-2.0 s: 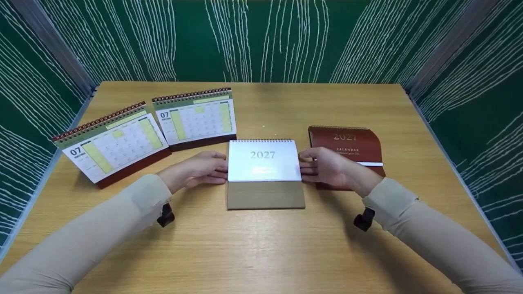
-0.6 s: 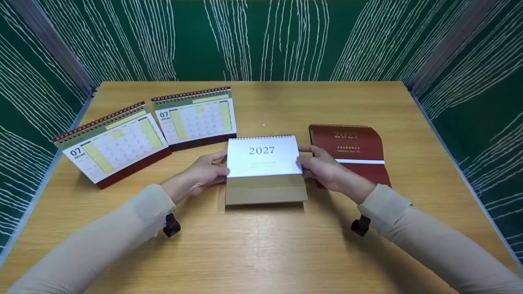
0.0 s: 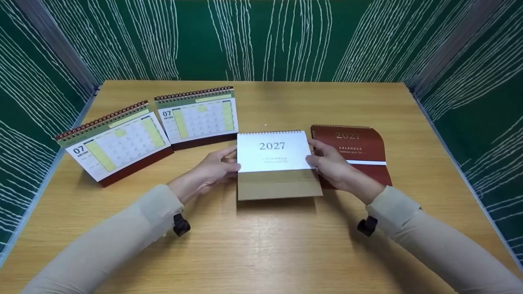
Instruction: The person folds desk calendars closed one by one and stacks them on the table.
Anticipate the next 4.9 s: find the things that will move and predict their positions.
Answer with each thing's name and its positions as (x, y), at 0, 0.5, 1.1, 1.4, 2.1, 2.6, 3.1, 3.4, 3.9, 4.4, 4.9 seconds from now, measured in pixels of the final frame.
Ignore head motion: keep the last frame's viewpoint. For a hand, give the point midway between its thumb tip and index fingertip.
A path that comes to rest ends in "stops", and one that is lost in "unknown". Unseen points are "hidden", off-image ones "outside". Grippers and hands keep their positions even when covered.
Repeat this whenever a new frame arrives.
white and tan desk calendar: (276, 165) (285, 155) (307, 145) (322, 144) (349, 148) (351, 151) (350, 156) stops
left hand: (249, 155) (258, 144) (280, 133) (295, 131) (323, 135) (326, 139) stops
right hand: (318, 146) (327, 135) (349, 127) (364, 126) (390, 129) (393, 132) (390, 138) (390, 138) (387, 141) stops

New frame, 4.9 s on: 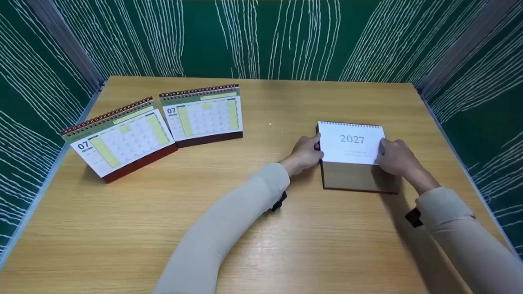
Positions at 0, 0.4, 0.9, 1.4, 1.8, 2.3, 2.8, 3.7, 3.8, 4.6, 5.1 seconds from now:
left hand: (330, 141) (326, 142) (291, 132) (240, 118) (204, 115) (182, 116) (177, 119) (184, 122) (184, 122) (188, 123) (190, 123)
right hand: (392, 146) (385, 143) (363, 134) (341, 122) (323, 111) (302, 103) (277, 101) (256, 96) stops

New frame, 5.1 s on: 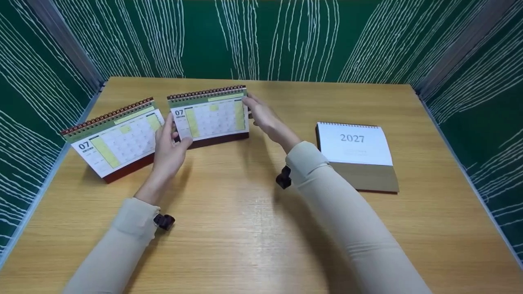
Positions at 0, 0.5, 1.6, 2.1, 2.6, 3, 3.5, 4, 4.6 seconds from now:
left hand: (190, 123) (190, 123) (190, 121) (189, 120) (185, 117) (181, 115) stops
right hand: (255, 93) (254, 89) (254, 73) (253, 73) (254, 71) (258, 70) (261, 72) (262, 78) (260, 83)

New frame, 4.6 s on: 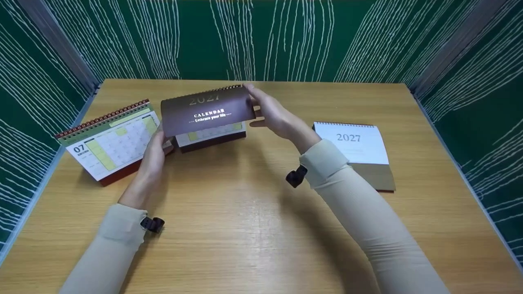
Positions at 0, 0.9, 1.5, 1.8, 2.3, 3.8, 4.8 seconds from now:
dark brown desk calendar: (207, 118) (207, 118) (207, 118) (207, 118) (207, 118) (207, 119) (219, 122)
left hand: (177, 118) (175, 116) (174, 116) (177, 115) (178, 117) (179, 117) (188, 115)
right hand: (257, 84) (257, 90) (257, 95) (256, 96) (255, 98) (253, 95) (263, 97)

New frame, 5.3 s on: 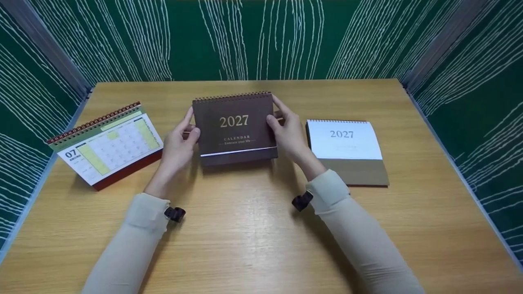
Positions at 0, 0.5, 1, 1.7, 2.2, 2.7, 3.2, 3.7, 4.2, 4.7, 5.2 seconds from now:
dark brown desk calendar: (235, 128) (254, 132) (257, 132) (258, 136) (259, 137) (259, 140) (258, 143) (258, 148) (258, 151) stops
left hand: (205, 115) (225, 115) (230, 116) (233, 120) (235, 123) (236, 127) (235, 129) (235, 134) (237, 135) (238, 136) (239, 139)
right hand: (281, 102) (300, 107) (303, 110) (303, 112) (302, 114) (301, 118) (300, 122) (298, 127) (297, 132) (298, 134) (299, 136)

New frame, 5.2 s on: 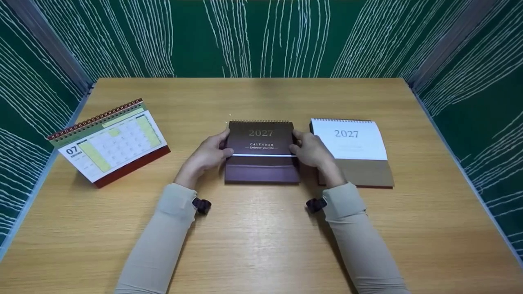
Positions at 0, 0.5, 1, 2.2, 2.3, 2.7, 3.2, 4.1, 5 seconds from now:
left hand: (242, 138) (241, 141) (241, 139) (243, 112) (246, 115) (253, 125) (256, 132) unknown
right hand: (302, 135) (302, 136) (301, 135) (286, 118) (281, 122) (277, 128) (278, 133) unknown

